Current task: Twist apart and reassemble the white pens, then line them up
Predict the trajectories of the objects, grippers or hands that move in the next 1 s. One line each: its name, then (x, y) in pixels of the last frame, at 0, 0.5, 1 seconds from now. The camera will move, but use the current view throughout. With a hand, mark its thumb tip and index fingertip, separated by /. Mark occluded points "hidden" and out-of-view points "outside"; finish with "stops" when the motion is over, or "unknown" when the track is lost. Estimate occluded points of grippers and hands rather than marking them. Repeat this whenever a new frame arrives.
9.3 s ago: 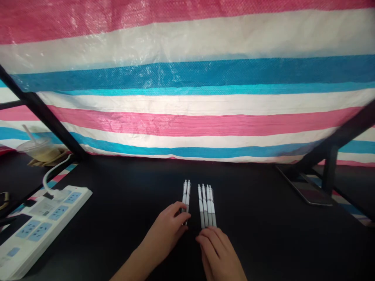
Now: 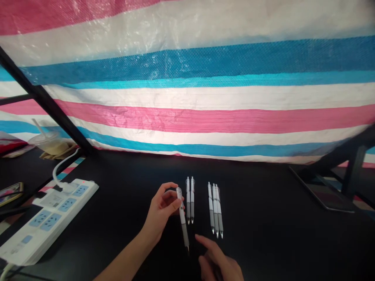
white pen with grey grip: (183, 218) (185, 196) (186, 196)
left hand: (183, 199)/(178, 188) (186, 180)/(185, 173) (183, 201)/(187, 193)

